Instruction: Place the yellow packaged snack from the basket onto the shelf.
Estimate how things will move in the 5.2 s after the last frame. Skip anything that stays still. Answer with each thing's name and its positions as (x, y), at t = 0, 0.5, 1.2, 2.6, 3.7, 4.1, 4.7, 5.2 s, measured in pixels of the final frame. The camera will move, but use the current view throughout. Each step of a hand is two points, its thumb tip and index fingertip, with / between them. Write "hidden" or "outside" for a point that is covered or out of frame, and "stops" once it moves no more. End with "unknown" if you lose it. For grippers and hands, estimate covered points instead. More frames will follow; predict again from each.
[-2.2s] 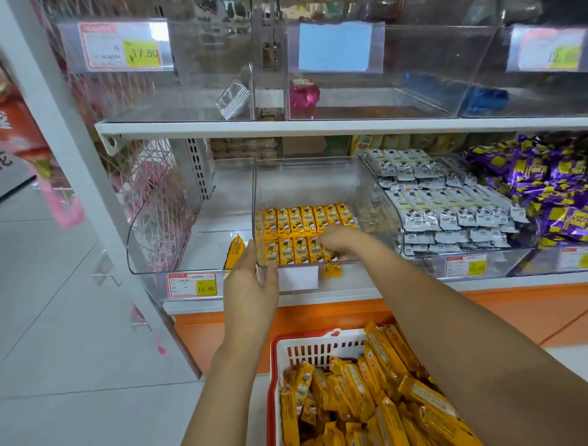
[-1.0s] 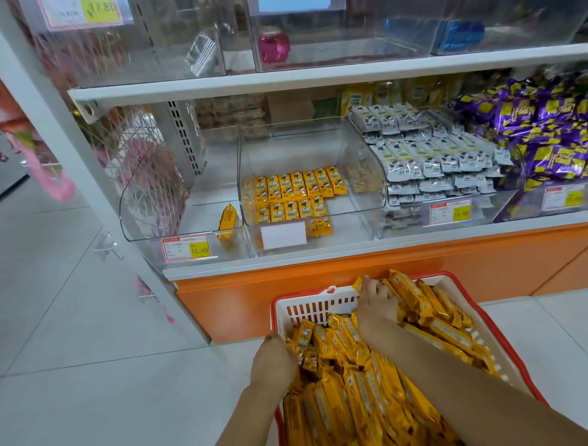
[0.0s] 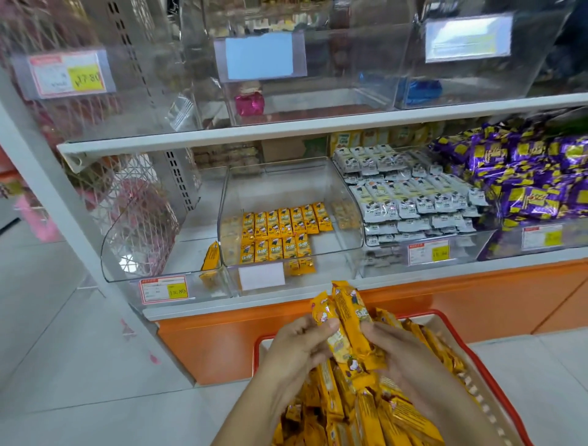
pair of yellow snack packets: (345, 329) (356, 301) (313, 217) (325, 245) stops
pair of yellow snack packets: hidden hidden hidden (383, 325) (340, 322) (338, 324) (327, 279) (277, 212)
left hand: (345, 326)/(338, 328) (359, 298)/(360, 296) (226, 234)/(225, 225) (269, 359)/(266, 357) (332, 330)/(335, 341) (342, 331)/(340, 330) (336, 282)/(338, 276) (221, 224)/(217, 214)
right hand: (358, 324)/(347, 320) (351, 318)/(364, 279) (323, 222)/(323, 195) (378, 335)/(395, 313) (343, 337)/(345, 320) (363, 320)/(352, 313) (314, 325)/(339, 271) (271, 218)/(294, 199)

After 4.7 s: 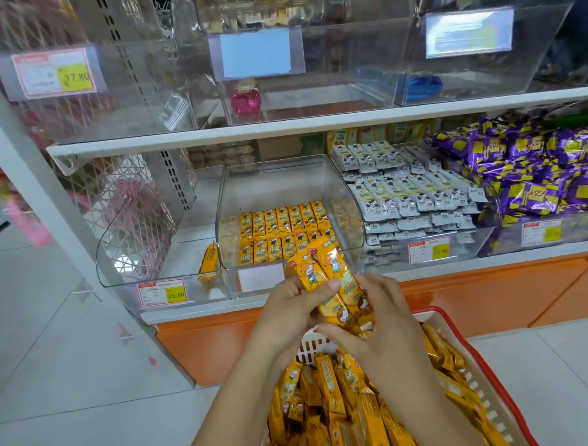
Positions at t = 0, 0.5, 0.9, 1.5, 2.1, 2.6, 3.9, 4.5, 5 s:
pair of yellow snack packets: (329, 280) (276, 212) (245, 219) (250, 220) stops
pair of yellow snack packets: hidden hidden hidden (305, 385) (317, 375) (323, 351) (335, 316) (330, 221) (279, 212)
left hand: (339, 283)/(339, 277) (220, 226)/(215, 215) (221, 244)/(221, 219) (238, 328)/(240, 350) (262, 400)/(259, 396) (320, 351)/(329, 349) (345, 311)/(341, 304) (256, 214)/(245, 209) (223, 227)/(222, 217)
right hand: (317, 328)/(341, 272) (270, 218)/(293, 198) (235, 222)/(255, 212) (265, 300)/(286, 310) (331, 391)/(334, 369) (320, 365)/(318, 338) (351, 328)/(353, 305) (329, 247)/(340, 216) (285, 217)/(295, 195)

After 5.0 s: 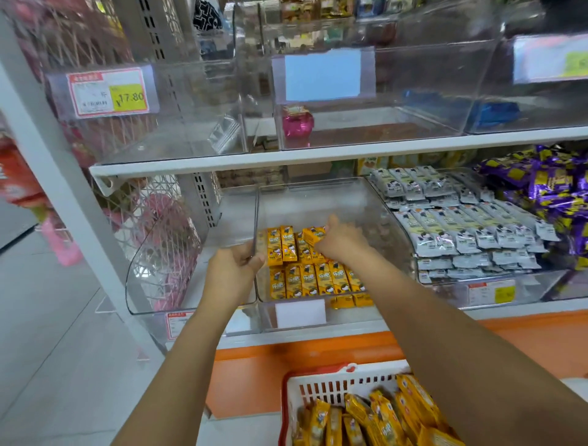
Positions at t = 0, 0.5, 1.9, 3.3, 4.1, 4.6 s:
pair of yellow snack packets: hidden hidden hidden (368, 424) (376, 384) (369, 363)
left hand: (260, 255)/(258, 242) (260, 253)/(264, 236) outside outside/(356, 438) (400, 441)/(388, 393) (364, 417)/(351, 393)
right hand: (321, 244)/(331, 220) (311, 252)/(311, 236) outside (402, 415)/(369, 365) (393, 363)/(371, 323) (397, 339)/(381, 320)

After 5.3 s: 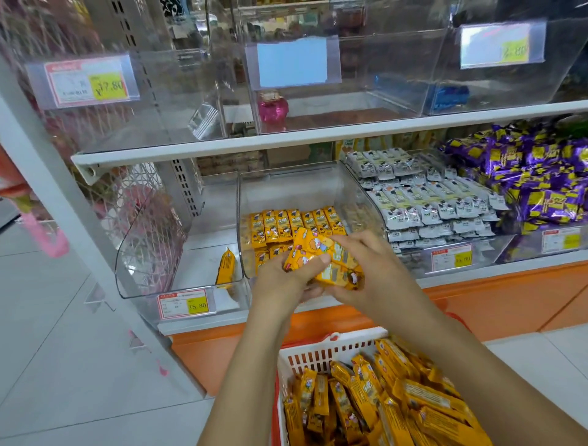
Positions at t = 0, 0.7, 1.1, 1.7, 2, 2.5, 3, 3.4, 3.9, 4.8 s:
pair of yellow snack packets: (322, 259) (311, 222) stops
yellow snack packet: hidden hidden hidden hidden hidden (367, 383) (357, 346) (345, 317) (339, 214) (320, 208)
yellow snack packet: hidden hidden hidden hidden hidden hidden (340, 368) (333, 337) (327, 219) hidden
left hand: (328, 255)/(309, 249) (236, 235)/(241, 222) (239, 237)/(244, 234) (280, 427)/(273, 424) (289, 445)/(287, 444) (292, 445)/outside (343, 364)/(341, 354) (336, 321)/(333, 319) (267, 216)/(256, 215) (250, 251)/(253, 250)
right hand: (322, 285)/(325, 231) (308, 214)/(312, 208) (313, 216)/(317, 225) (373, 420)/(379, 387) outside/(379, 416) (391, 435)/(374, 401) (379, 351)/(347, 365) (367, 337)/(363, 309) (333, 227)/(344, 198) (325, 215)/(334, 202)

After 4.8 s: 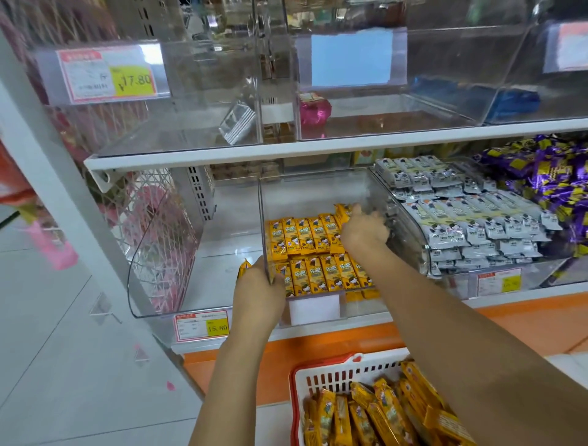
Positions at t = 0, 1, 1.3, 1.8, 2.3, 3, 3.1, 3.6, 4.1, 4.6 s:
yellow snack packet: (345, 218) (360, 228) stops
yellow snack packet: hidden (303, 272) (280, 274) stops
pair of yellow snack packets: hidden hidden hidden hidden hidden (387, 438) (395, 416) (377, 342) (361, 259) (310, 269)
left hand: (275, 268)/(277, 265) (263, 282)/(265, 261) (273, 302)/(272, 272) (284, 443)/outside outside outside/(365, 404) (409, 445)/(371, 382) (357, 330)/(391, 331) (304, 268)/(311, 249) (271, 288)/(275, 274)
right hand: (351, 226)/(360, 212) (313, 271)/(324, 270) (284, 280)/(294, 286) (327, 396)/(336, 395) outside (366, 398)/(365, 392) (371, 374)/(373, 376) (383, 317)/(391, 317) (344, 255)/(367, 249) (305, 278)/(321, 271)

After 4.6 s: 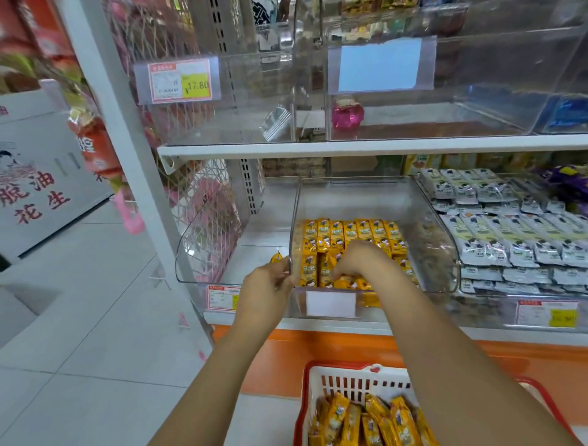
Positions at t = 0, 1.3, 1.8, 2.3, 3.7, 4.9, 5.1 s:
pair of yellow snack packets: hidden outside outside (332, 444) (399, 272) (398, 238) (395, 275)
left hand: (292, 276)/(298, 265) outside outside (339, 435)/outside (416, 298)/(413, 280) (369, 253)/(358, 253) (345, 281)/(343, 291)
right hand: (328, 275)/(346, 272) outside outside (332, 434)/(317, 416) (428, 300)/(435, 272) (381, 231)/(400, 221) (376, 274)/(393, 270)

